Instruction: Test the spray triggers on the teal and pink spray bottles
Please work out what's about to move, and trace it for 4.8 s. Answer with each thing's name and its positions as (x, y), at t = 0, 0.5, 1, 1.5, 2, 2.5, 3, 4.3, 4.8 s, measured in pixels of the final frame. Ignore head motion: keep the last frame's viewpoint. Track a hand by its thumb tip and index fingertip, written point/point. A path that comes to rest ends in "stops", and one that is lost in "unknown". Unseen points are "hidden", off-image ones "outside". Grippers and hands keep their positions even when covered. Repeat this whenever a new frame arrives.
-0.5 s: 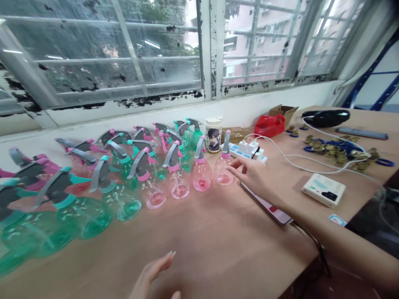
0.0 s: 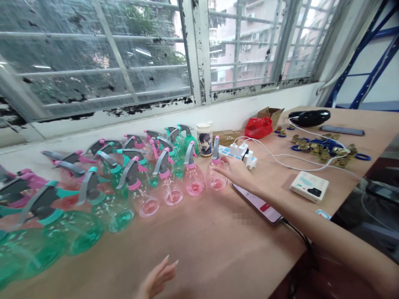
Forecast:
pink spray bottle: (216, 170) (195, 223) outside outside outside outside stops
right hand: (212, 167)/(216, 162) (188, 230)/(195, 211) outside (164, 277)/(161, 248) (175, 259)/(169, 238) (176, 258)/(170, 238) (176, 259)/(170, 238) stops

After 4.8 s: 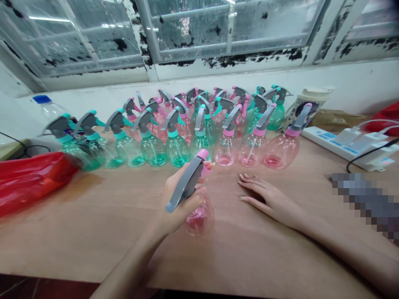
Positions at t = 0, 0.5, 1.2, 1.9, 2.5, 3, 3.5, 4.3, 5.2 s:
left hand: (206, 191)/(212, 168) (200, 192)/(208, 178) (203, 191)/(211, 166) (204, 192)/(212, 166) (203, 188)/(206, 184) (205, 190)/(210, 165) (206, 190)/(210, 166) unknown

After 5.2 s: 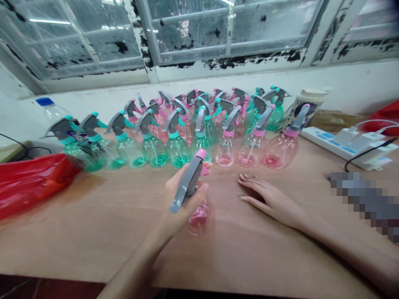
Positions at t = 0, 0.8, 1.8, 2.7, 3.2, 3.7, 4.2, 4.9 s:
pink spray bottle: (198, 198) (360, 189) (332, 136) (313, 149) stops
teal spray bottle: (78, 149) (78, 149) (78, 149) (78, 149) (74, 158) (68, 171) (91, 203) (179, 215)
left hand: (207, 185)/(210, 169) (290, 209)/(273, 164) (241, 200)/(245, 189) (87, 200)/(92, 196) (75, 154)/(69, 149) (79, 165)/(71, 160) (105, 202)/(91, 197) (192, 202)/(193, 174)
right hand: (244, 199)/(237, 184) (273, 216)/(276, 198) (305, 150)/(311, 135) (182, 215)/(183, 195) (101, 209)/(93, 198) (80, 189)/(78, 172) (89, 233)/(88, 196) (183, 269)/(167, 202)

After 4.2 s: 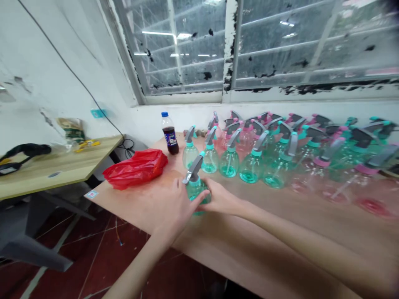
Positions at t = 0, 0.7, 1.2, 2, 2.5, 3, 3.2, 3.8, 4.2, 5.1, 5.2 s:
teal spray bottle: (196, 188) (319, 224) (305, 212) (322, 210) (321, 209) (323, 209) (321, 210) (319, 208) (322, 208) stops
left hand: (204, 190)/(191, 183) (311, 216)/(310, 190) (297, 205)/(303, 182) (310, 206)/(310, 183) (311, 206)/(312, 181) (310, 204)/(315, 187) (303, 203)/(306, 196) (309, 205)/(307, 183) (312, 205)/(311, 182) (311, 205)/(314, 184) (312, 205)/(313, 180)
right hand: (195, 210)/(192, 182) (304, 277)/(273, 208) (302, 228)/(292, 207) stops

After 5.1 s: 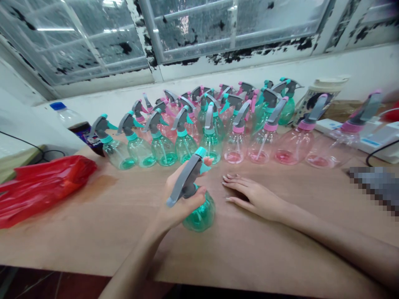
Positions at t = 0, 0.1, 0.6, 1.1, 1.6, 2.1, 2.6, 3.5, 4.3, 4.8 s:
teal spray bottle: (196, 194) (197, 194) (197, 193) (198, 195) (199, 194) (198, 194) (198, 195) (201, 197) (200, 200) (160, 215)
left hand: (208, 187)/(213, 164) (208, 188)/(210, 160) (207, 186)/(209, 158) (208, 187)/(212, 173) (215, 189)/(217, 160) (214, 189)/(220, 163) (215, 204)/(217, 157) (215, 186)/(218, 182) (215, 212)/(210, 170) (170, 230)/(170, 199)
right hand: (229, 201)/(221, 186) (229, 201)/(222, 186) (229, 200)/(221, 186) (229, 200)/(221, 186) (229, 201)/(221, 187) (229, 201)/(221, 186) (229, 201)/(222, 188) (229, 200)/(222, 187) (229, 200)/(222, 187) (217, 202)/(213, 193)

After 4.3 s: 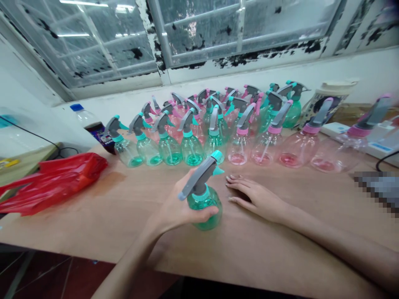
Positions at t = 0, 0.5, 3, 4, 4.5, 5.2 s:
teal spray bottle: (204, 197) (169, 209) (101, 155) (105, 150) stops
teal spray bottle: (127, 146) (127, 146) (120, 166) (188, 222) (195, 200) (194, 192)
left hand: (218, 209)/(214, 169) (175, 224)/(176, 195) (97, 163)/(92, 152) (196, 204)/(194, 179) (200, 185)/(206, 161) (199, 179)/(205, 171)
right hand: (232, 200)/(225, 187) (219, 201)/(216, 192) (106, 167)/(122, 157) (175, 253)/(187, 210) (225, 200)/(221, 186) (225, 199)/(220, 185)

